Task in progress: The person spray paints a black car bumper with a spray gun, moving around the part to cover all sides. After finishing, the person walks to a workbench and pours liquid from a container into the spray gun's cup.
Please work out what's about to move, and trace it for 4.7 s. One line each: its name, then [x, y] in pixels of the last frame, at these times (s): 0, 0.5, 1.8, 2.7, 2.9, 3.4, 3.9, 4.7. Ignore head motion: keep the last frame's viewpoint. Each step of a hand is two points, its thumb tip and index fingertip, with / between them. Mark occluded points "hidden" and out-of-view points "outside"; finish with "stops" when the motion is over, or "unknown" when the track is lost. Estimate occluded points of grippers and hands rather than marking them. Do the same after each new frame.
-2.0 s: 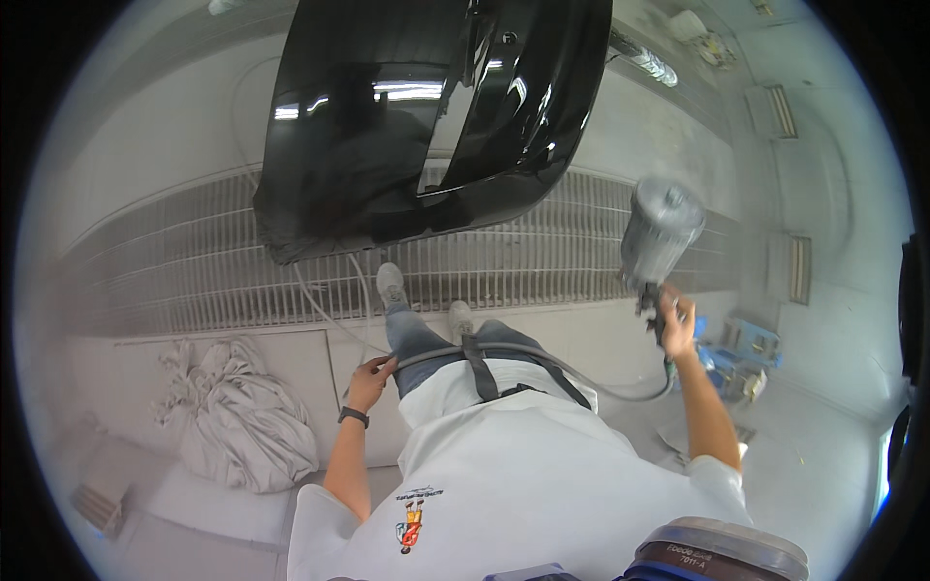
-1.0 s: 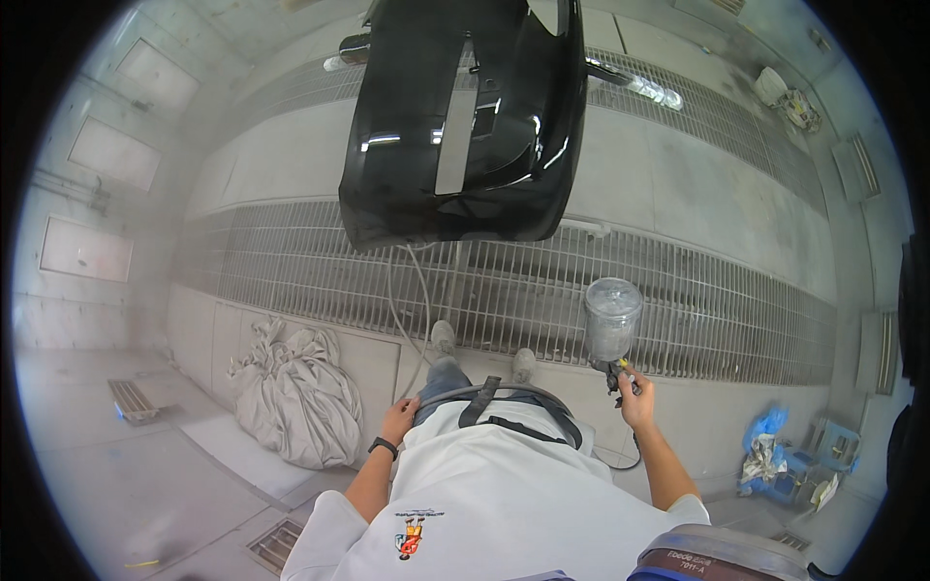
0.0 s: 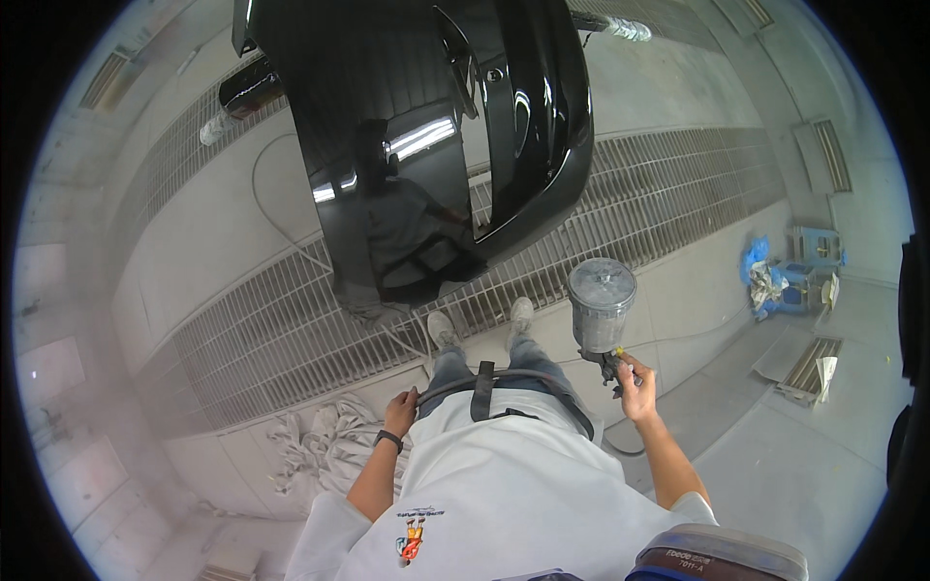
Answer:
spray gun with translucent cup: [600, 328] [600, 335] [555, 45] outside [629, 8] [359, 121] [610, 137] [574, 206]
gray air hose: [509, 373] [520, 369] [501, 311] [512, 296] [550, 324] [495, 364] [514, 373] [476, 381]
left hand: [415, 391]/[416, 399] [423, 374]/[424, 383] [392, 419]/[395, 408] [448, 436]/[448, 426] [418, 437]/[419, 432] [366, 444]/[367, 441] [379, 451]/[381, 450] [359, 458]/[360, 457]
right hand: [620, 362]/[616, 355] [620, 372]/[619, 362] [602, 79]/[579, 91] outside/[608, 6] [669, 26]/[644, 54] [387, 164]/[426, 173] [629, 202]/[590, 217] [600, 258]/[594, 256]

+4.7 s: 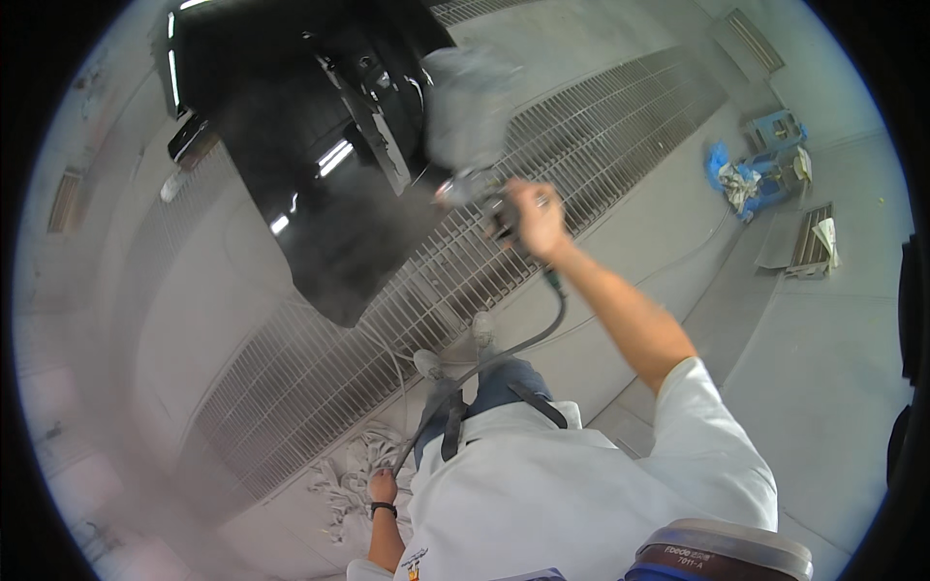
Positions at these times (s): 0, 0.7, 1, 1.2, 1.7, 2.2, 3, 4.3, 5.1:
spray gun with translucent cup: [471, 150] [435, 232] [304, 346] [422, 247] [560, 157] [344, 401] [399, 351] [491, 241] [546, 166]
gray air hose: [480, 367] [408, 407] [371, 444] [411, 417] [429, 362] [350, 463] [356, 467] [362, 422] [445, 365]
left hand: [390, 474]/[391, 474] [334, 475]/[335, 475] [327, 491]/[326, 492] [338, 478]/[338, 478] [364, 441]/[365, 442] [321, 486]/[322, 487] [309, 495]/[311, 498] [346, 467]/[350, 469] [384, 442]/[385, 447]
right hand: [511, 183]/[512, 187] [450, 298]/[451, 289] [354, 374]/[349, 355] [456, 292]/[450, 288] [563, 181]/[553, 192] [391, 410]/[391, 385] [420, 378]/[416, 368] [501, 263]/[475, 261] [558, 192]/[539, 201]

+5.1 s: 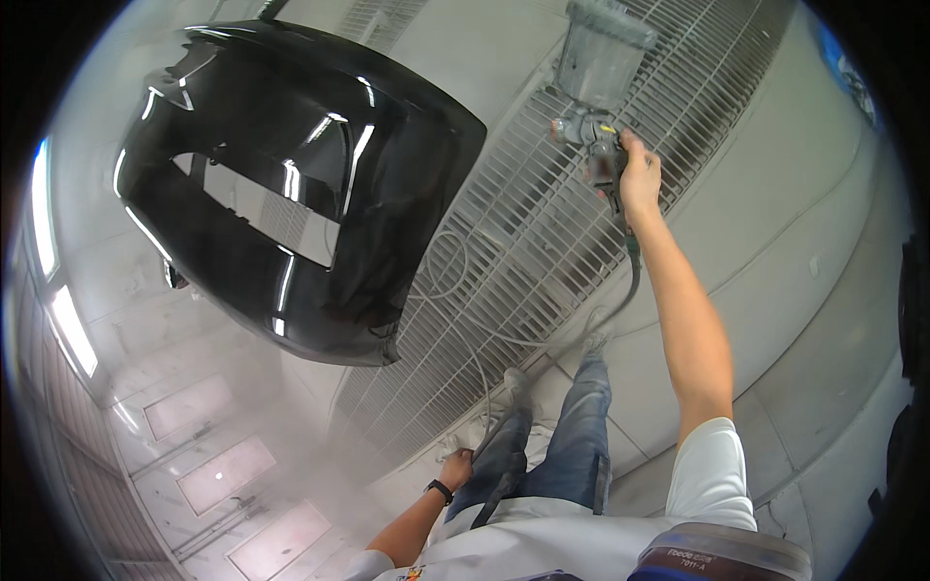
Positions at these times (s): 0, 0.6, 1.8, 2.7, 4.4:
spray gun with translucent cup: [594, 96] [564, 367] [270, 427] [204, 331] [171, 182]
gray air hose: [545, 363] [543, 406] [352, 309] [269, 238] [237, 213]
left hand: [466, 454]/[471, 456] [472, 453]/[473, 453] [398, 462]/[397, 458] [284, 358]/[286, 355] [217, 188]/[221, 187]
right hand: [627, 134]/[604, 154] [590, 405]/[583, 382] [280, 429]/[277, 416] [205, 335]/[204, 319] [171, 191]/[174, 182]

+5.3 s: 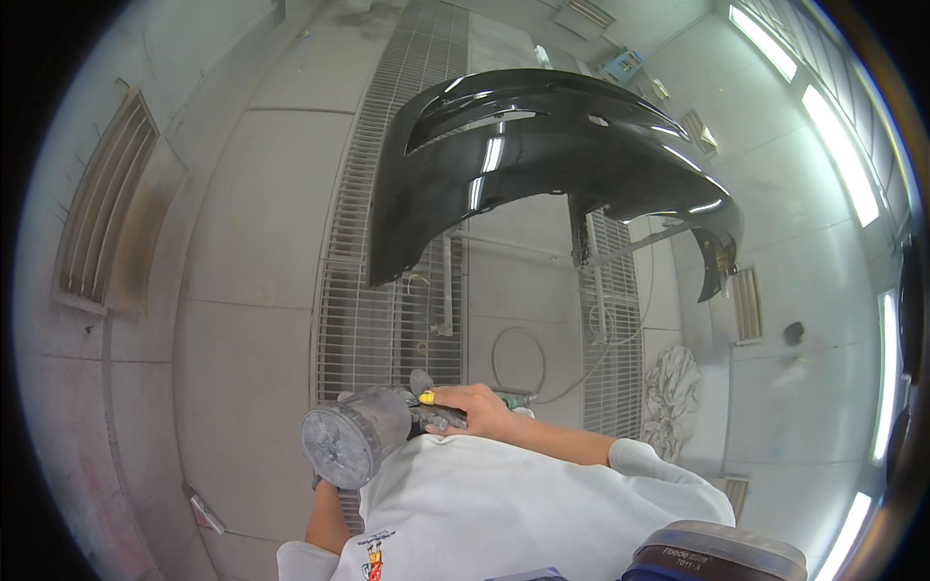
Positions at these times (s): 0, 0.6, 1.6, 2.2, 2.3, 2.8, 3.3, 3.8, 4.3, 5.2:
spray gun with translucent cup: [378, 426] [380, 425] [378, 427] [367, 429] [368, 431] [371, 426] [392, 415] [488, 416] [503, 421] [542, 399]
gray air hose: [541, 363] [543, 366] [547, 368] [555, 376] [557, 380] [561, 385] [608, 402] [634, 396] [637, 396] [640, 386]
left hand: [348, 447]/[340, 446] [347, 444]/[339, 441] [350, 443]/[340, 439] [348, 445]/[338, 440] [350, 446]/[339, 441] [358, 442]/[347, 435] [433, 430]/[438, 412] [507, 411]/[511, 407] [511, 415]/[508, 407] [555, 409]/[548, 404]
right hand: [432, 432]/[427, 399] [432, 433]/[428, 399] [431, 431]/[425, 399] [429, 433]/[417, 398] [429, 433]/[417, 398] [432, 433]/[425, 405] [450, 429]/[446, 399] [524, 429]/[520, 413] [554, 440]/[543, 407] [565, 424]/[565, 387]

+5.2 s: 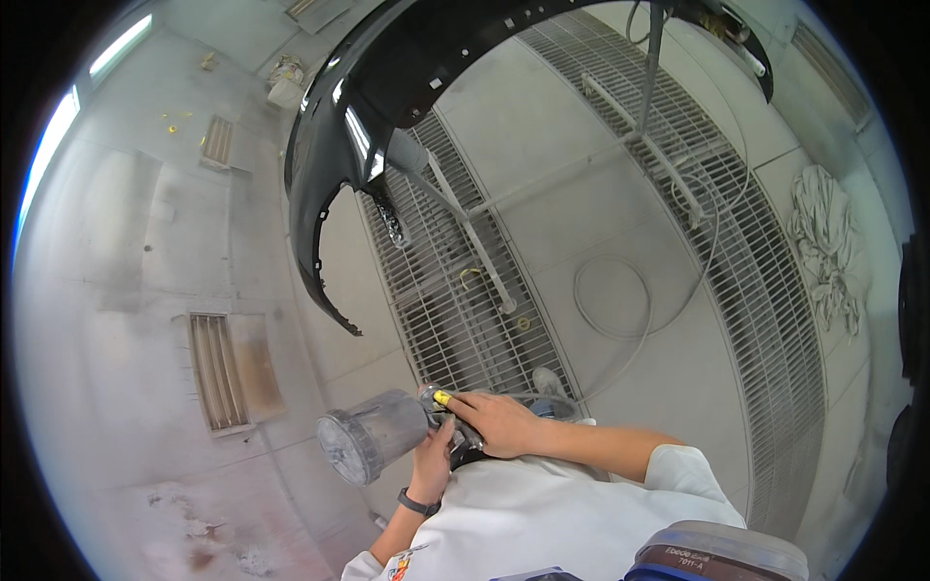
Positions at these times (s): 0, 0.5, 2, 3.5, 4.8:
spray gun with translucent cup: [403, 423] [396, 260] outside [237, 131] outside
gray air hose: [645, 327] [558, 400] [722, 253] [650, 306] [734, 254]
left hand: [448, 423]/[450, 415] [517, 409]/[516, 369] [563, 305]/[558, 291] [529, 383]/[525, 371] [579, 315]/[573, 305]
right hand: [477, 435]/[448, 397] [460, 332]/[447, 281] outside [239, 130]/[305, 118] unknown

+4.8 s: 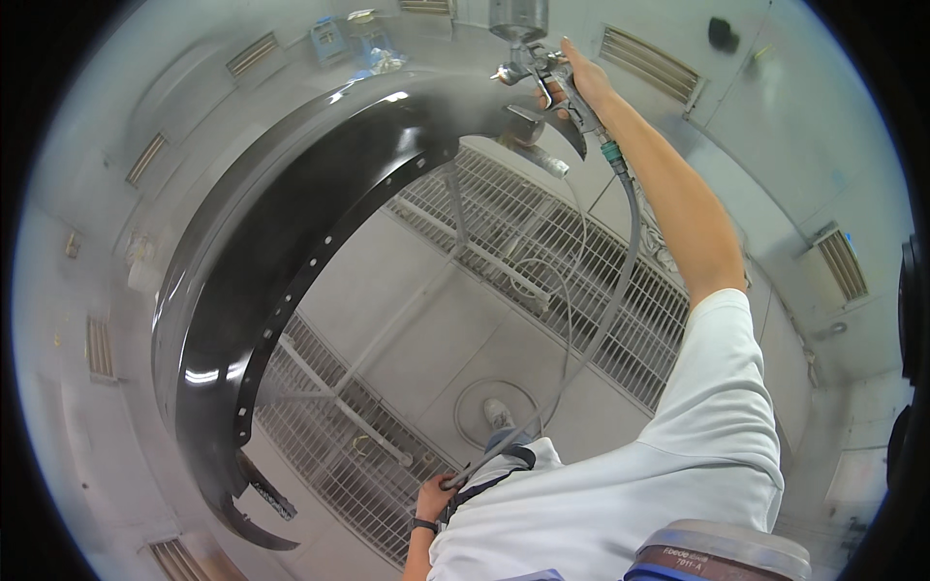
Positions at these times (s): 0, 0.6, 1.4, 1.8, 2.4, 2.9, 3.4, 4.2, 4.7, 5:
spray gun with translucent cup: [523, 46] [459, 72] [241, 555] [231, 273] [582, 102] [424, 229] [283, 517] [577, 127] [408, 392] [376, 494]
gray air hose: [584, 360] [573, 380] [513, 458] [552, 404] [566, 372] [467, 413] [429, 497] [505, 372] [474, 439] [468, 462]
left hand: [458, 487]/[451, 477] [442, 504]/[435, 494] [441, 543]/[433, 535] [437, 524]/[428, 516] [435, 505]/[429, 498] [422, 539]/[415, 537] [421, 564]/[417, 561] [426, 498]/[417, 496] [425, 513]/[422, 511] [433, 518]/[424, 511]
right hand: [563, 41]/[540, 70] [494, 89]/[493, 127] [258, 556]/[273, 529] [282, 277]/[311, 293] [604, 118]/[574, 135] [461, 286]/[429, 279] [331, 494]/[301, 475] [592, 166]/[558, 166] [473, 382]/[449, 352] [410, 475]/[388, 450]

